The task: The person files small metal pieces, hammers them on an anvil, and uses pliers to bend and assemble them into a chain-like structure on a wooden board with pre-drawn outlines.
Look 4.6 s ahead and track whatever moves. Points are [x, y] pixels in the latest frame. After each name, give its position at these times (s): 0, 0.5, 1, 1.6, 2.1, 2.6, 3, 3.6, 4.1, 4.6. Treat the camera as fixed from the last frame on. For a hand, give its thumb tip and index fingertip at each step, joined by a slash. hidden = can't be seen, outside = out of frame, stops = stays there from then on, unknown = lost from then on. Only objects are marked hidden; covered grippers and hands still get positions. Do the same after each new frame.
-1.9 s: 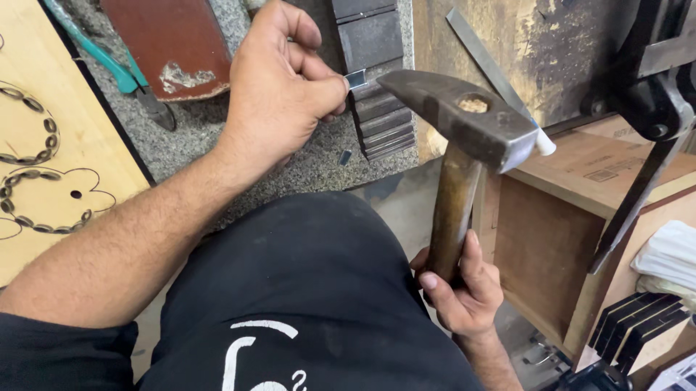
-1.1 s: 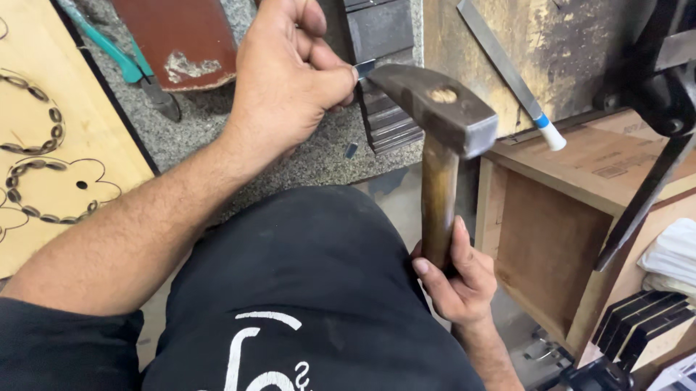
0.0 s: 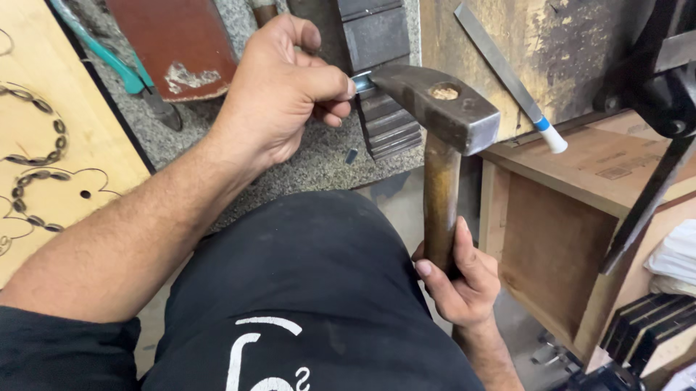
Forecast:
large cross-peen hammer with wooden handle: [444, 155] [493, 112] [461, 134] stops
small curved steel piece: [362, 83] [339, 102] [314, 178] [229, 219] [89, 221] [23, 192] [8, 186] outside outside hidden
small curved steel piece: [351, 155] [351, 155] [351, 155] [262, 196] [127, 210] [69, 183] [58, 181] [50, 186] [56, 185] [56, 178]
left hand: [347, 77]/[326, 38] [322, 102]/[316, 68] [309, 183]/[310, 167] [223, 236]/[216, 213] [73, 230]/[63, 212] outside/[1, 182] outside/[5, 164] outside/[10, 177] outside/[6, 177] outside
right hand: [424, 258]/[462, 214] [463, 184]/[505, 153] [391, 173]/[391, 154] [259, 212]/[255, 199] [111, 212]/[111, 200] [48, 191]/[46, 173] [20, 200]/[10, 174] [2, 214]/outside [9, 206]/outside [12, 200]/outside

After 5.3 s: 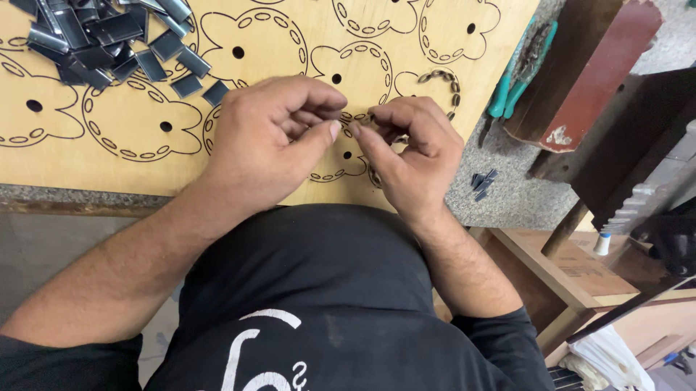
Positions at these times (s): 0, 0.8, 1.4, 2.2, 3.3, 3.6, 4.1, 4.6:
small curved steel piece: hidden [333, 80] [352, 78] [353, 91] [333, 39] [336, 38] [341, 42] [347, 46]
small curved steel piece: [371, 117] [359, 92] [363, 98] [361, 107] [342, 99] stops
left hand: [335, 121]/[339, 99] [328, 90]/[329, 68] [363, 65]/[367, 58] [334, 86]/[342, 85] [319, 44]/[325, 24] [326, 37]/[329, 14] [338, 58]/[351, 34] [332, 48]/[332, 14]
right hand: [359, 129]/[377, 113] [347, 95]/[364, 77] [346, 96]/[362, 73] [348, 112]/[364, 86] [346, 106]/[365, 78] [473, 103]/[488, 95] [625, 111]/[627, 111] [600, 98]/[623, 88]

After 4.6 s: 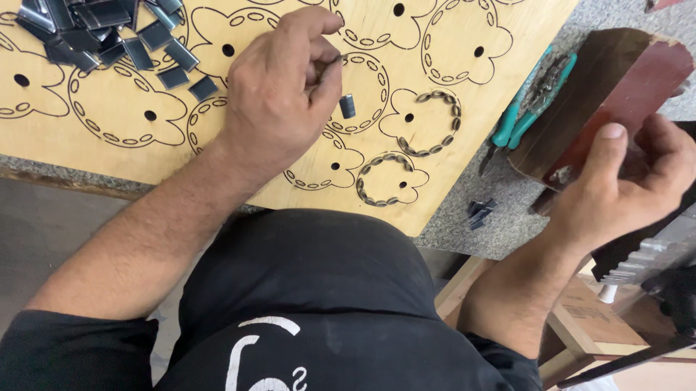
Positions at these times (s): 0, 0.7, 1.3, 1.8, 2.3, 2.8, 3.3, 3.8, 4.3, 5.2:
small curved steel piece: [343, 60] [335, 63] [329, 65] stops
red-brown wooden block: [600, 103] [611, 112] [432, 121] [393, 129] [465, 153] [336, 158] [383, 150] [364, 118] [381, 110] [490, 74]
left hand: [329, 60]/[326, 28] [324, 67]/[327, 45] [312, 76]/[302, 54] [306, 81]/[294, 55] [274, 105]/[259, 66] [267, 96]/[255, 64] [267, 96]/[256, 63] [265, 96]/[254, 62] [267, 93]/[256, 64] [321, 126]/[314, 117]
right hand: [616, 132]/[643, 124] [602, 123]/[682, 85] [405, 162]/[533, 107] [383, 166]/[551, 107] [422, 179]/[581, 154] [368, 159]/[461, 104] [363, 157]/[479, 84] [362, 153]/[484, 83] [375, 143]/[523, 77] [439, 130]/[602, 78]

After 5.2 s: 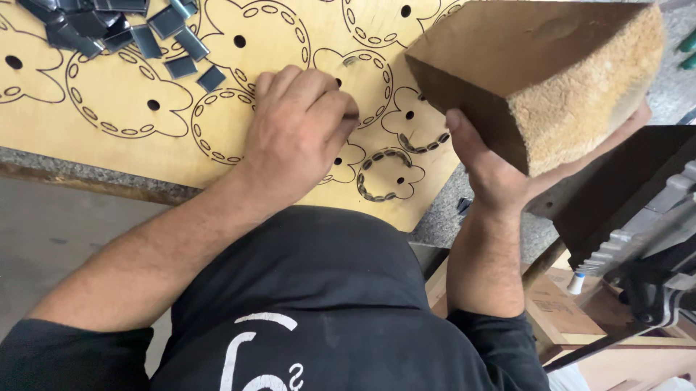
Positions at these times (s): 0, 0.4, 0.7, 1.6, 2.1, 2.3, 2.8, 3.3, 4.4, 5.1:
small curved steel piece: hidden hidden [363, 65] hidden hidden hidden hidden [356, 63] hidden [346, 79]
red-brown wooden block: [538, 78] [544, 82] [545, 81] [491, 120] [433, 108] [439, 123] [478, 139] [481, 139] [505, 124] [526, 132]
left hand: [354, 122]/[351, 113] [342, 89]/[349, 83] [352, 69]/[373, 45] [320, 76]/[294, 57] [307, 82]/[269, 54] [307, 85]/[273, 53] [326, 73]/[331, 47] [344, 60]/[367, 38] [331, 67]/[355, 40] [303, 89]/[316, 53]
right hand: [461, 130]/[616, 87] [465, 131]/[640, 108] [467, 136]/[637, 114] [416, 169]/[511, 98] [369, 151]/[505, 110] [380, 160]/[517, 122] [413, 179]/[437, 137] [417, 177]/[440, 142] [409, 154]/[436, 110] [428, 173]/[470, 129]

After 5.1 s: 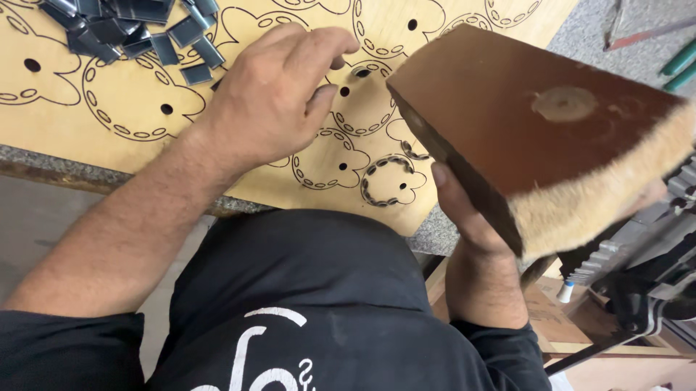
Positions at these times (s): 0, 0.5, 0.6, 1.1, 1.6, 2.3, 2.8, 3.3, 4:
red-brown wooden block: [542, 130] [508, 125] [565, 143] [543, 170] [442, 200] [537, 145] [568, 161] [577, 144] [436, 122]
left hand: [324, 84]/[343, 48] [310, 76]/[327, 64] [311, 79]/[326, 63] [311, 77]/[327, 58] [312, 79]/[329, 57] [313, 81]/[320, 55] stops
right hand: [443, 170]/[487, 126] [422, 162]/[506, 118] [446, 182]/[512, 138] [432, 199]/[531, 159] [391, 185]/[481, 144] [436, 184]/[511, 139] [446, 191]/[494, 155] [468, 183]/[524, 132] [406, 175]/[527, 109]

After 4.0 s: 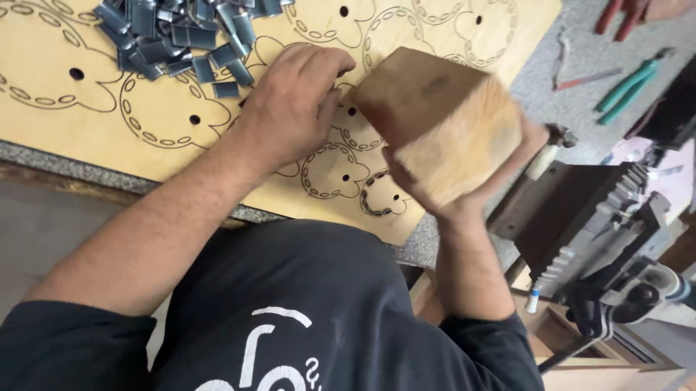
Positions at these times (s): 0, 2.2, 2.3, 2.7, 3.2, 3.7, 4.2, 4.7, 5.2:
red-brown wooden block: [437, 125] [508, 35] stops
small hammer with white-taped handle: [534, 172] [534, 172] [534, 172] [553, 145] [451, 147] [440, 131] [424, 132] [371, 167] [393, 142]
left hand: [332, 88]/[347, 63] [334, 83]/[342, 64] [340, 82]/[348, 65] [358, 73]/[364, 67] [360, 78]/[364, 74] [360, 76]/[358, 77] [363, 75]/[363, 70] [320, 36]/[341, 29] [319, 38]/[339, 31]

